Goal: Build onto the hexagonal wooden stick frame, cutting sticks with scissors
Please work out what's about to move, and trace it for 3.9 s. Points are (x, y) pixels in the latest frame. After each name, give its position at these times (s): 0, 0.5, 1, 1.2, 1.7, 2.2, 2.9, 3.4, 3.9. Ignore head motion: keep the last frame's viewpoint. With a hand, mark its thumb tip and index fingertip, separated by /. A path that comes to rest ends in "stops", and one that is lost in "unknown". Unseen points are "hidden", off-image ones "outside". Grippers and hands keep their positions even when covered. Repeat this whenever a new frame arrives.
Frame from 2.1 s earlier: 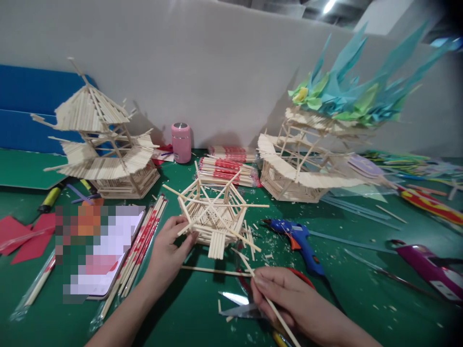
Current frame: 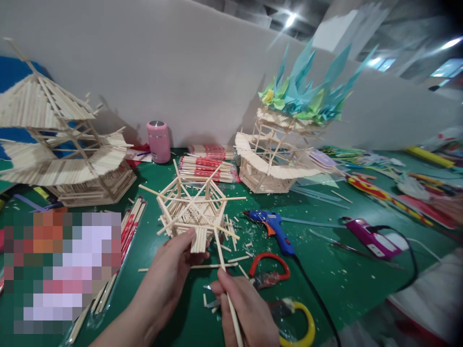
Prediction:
long wooden stick: (228, 294) (217, 296) (209, 287) (207, 285) (205, 284) (206, 282) (207, 278) stops
left hand: (200, 226)/(207, 233) (208, 228)/(214, 238) (213, 237)/(217, 245) (212, 235)/(216, 243) (202, 232)/(213, 241) (212, 253)/(213, 256) stops
right hand: (225, 294)/(217, 272) (212, 297)/(207, 274) (208, 293)/(197, 274) (205, 289)/(194, 275) (202, 283)/(192, 275) (203, 283)/(192, 275) (205, 285)/(194, 280) stops

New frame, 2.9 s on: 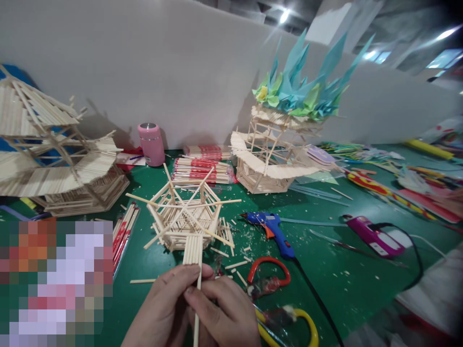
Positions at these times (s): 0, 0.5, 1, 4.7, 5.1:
scissors with red and yellow handles: (267, 301) (267, 301) (267, 301) (262, 306) (240, 305)
right hand: (196, 302)/(185, 295) (196, 301)/(185, 297) (197, 298)/(184, 294) (282, 302)/(270, 295) unknown

